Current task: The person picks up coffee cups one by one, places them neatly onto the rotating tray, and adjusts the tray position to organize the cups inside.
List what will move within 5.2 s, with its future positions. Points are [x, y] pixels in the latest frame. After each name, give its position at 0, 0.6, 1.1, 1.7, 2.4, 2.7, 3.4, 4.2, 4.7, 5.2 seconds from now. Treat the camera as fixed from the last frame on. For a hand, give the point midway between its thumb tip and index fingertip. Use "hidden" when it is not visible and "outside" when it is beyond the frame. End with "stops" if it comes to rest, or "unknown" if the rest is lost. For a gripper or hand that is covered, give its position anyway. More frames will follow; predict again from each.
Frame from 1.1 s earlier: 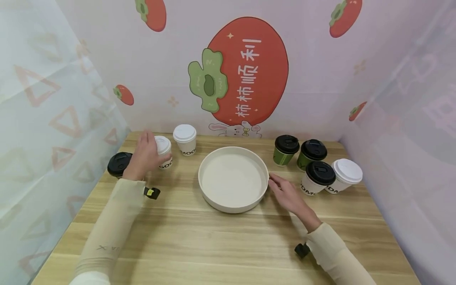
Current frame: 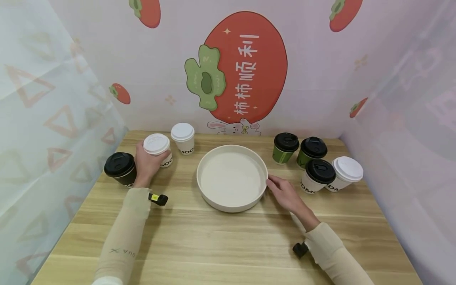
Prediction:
white cup with white lid: [158, 150] [177, 138] [223, 141] [256, 159] stops
white cup with white lid: [183, 139] [183, 139] [183, 139] [183, 139] [183, 139] [183, 139] [183, 139] [181, 139] [185, 131] [212, 130]
left hand: [156, 145] [177, 134] [224, 138] [258, 155] [256, 161] [233, 152] [172, 148] [183, 137] [188, 129] [215, 129]

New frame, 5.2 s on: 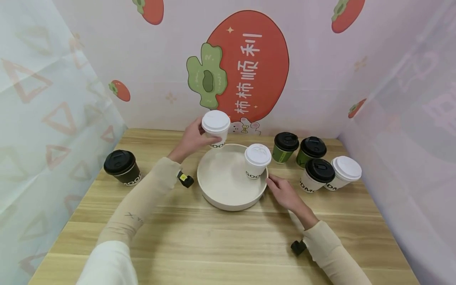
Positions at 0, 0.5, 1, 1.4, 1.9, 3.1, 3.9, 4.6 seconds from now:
white cup with white lid: [216, 129] [235, 142] [238, 147] stops
black cup with black lid: [123, 167] [123, 167] [123, 167] [123, 167] [123, 167] [123, 167] [123, 168] [131, 162]
left hand: [216, 128] [236, 141] [238, 147] [238, 147] [238, 147] [131, 152] [112, 171] [129, 162]

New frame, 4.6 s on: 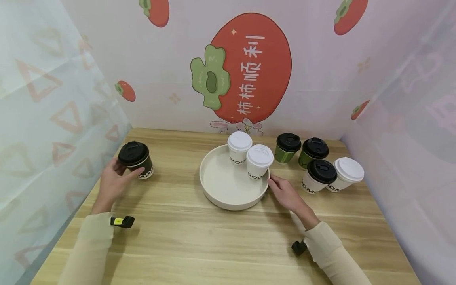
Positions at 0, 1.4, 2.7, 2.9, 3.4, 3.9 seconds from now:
white cup with white lid: [259, 162] [259, 162] [259, 162] [259, 162] [255, 155] [246, 149]
white cup with white lid: [239, 147] [239, 147] [239, 147] [239, 147] [232, 147] [222, 149]
black cup with black lid: [136, 160] [214, 147] [217, 153] [217, 153] [213, 159] [211, 169]
left hand: [133, 160] [211, 148] [211, 158] [209, 161] [202, 169] [194, 166]
right hand: [269, 176] [269, 176] [270, 176] [275, 173] [283, 167] [285, 162]

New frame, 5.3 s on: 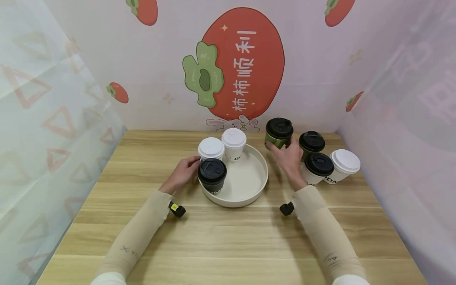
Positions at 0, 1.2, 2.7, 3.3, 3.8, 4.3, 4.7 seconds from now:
green cup with black lid: [278, 135] [255, 152] [248, 147] stops
white cup with black lid: [317, 169] [317, 169] [317, 169] [316, 169] [315, 169] [309, 165] [279, 160]
left hand: [201, 159] [200, 161] [197, 170] [200, 154] [201, 156] stops
right hand: [276, 140] [255, 154] [300, 183] [316, 178] [316, 177] [308, 172] [280, 167]

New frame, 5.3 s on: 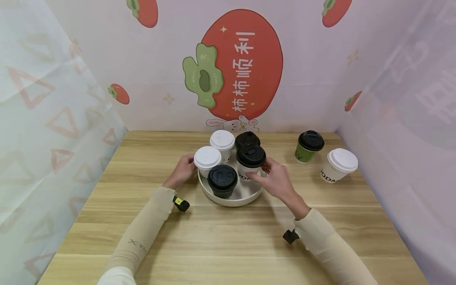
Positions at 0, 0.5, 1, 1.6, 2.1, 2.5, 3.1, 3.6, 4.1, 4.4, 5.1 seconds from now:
white cup with black lid: [250, 162] [242, 163] [237, 161] [233, 159] stops
white cup with white lid: [338, 165] [338, 165] [338, 165] [338, 165] [338, 165] [338, 165] [338, 165] [339, 165] [336, 164] [323, 159] [267, 148]
right hand: [251, 168] [244, 170] [241, 169] [236, 168] [238, 169] [263, 169] [318, 180] [338, 176] [338, 168] [325, 163] [270, 152]

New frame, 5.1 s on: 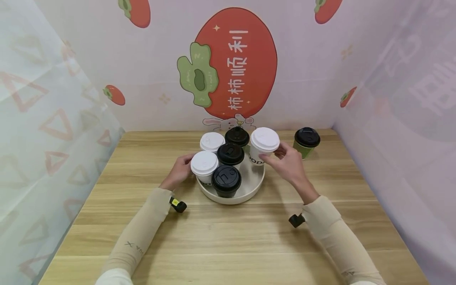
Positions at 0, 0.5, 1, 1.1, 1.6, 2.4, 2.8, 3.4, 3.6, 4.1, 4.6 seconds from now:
white cup with white lid: [212, 145] [212, 145] [212, 145] [212, 145] [211, 145] [206, 152] stops
white cup with white lid: [204, 168] [204, 168] [204, 168] [204, 168] [205, 169] [212, 175] stops
black cup with black lid: [227, 181] [227, 181] [227, 181] [227, 181] [229, 182] [239, 180] stops
green cup with black lid: [237, 139] [237, 139] [237, 139] [237, 139] [236, 139] [226, 138] stops
white cup with white lid: [263, 146] [255, 153] [255, 156] [255, 156] [254, 155] [250, 148] stops
green cup with black lid: [305, 142] [305, 142] [305, 142] [305, 142] [305, 142] [305, 143] [304, 144] [285, 147] [273, 152] [260, 157] [258, 160]
right hand: [266, 149] [258, 155] [258, 159] [258, 159] [262, 161] [307, 148] [305, 145] [286, 153] [276, 156] [263, 161] [261, 165]

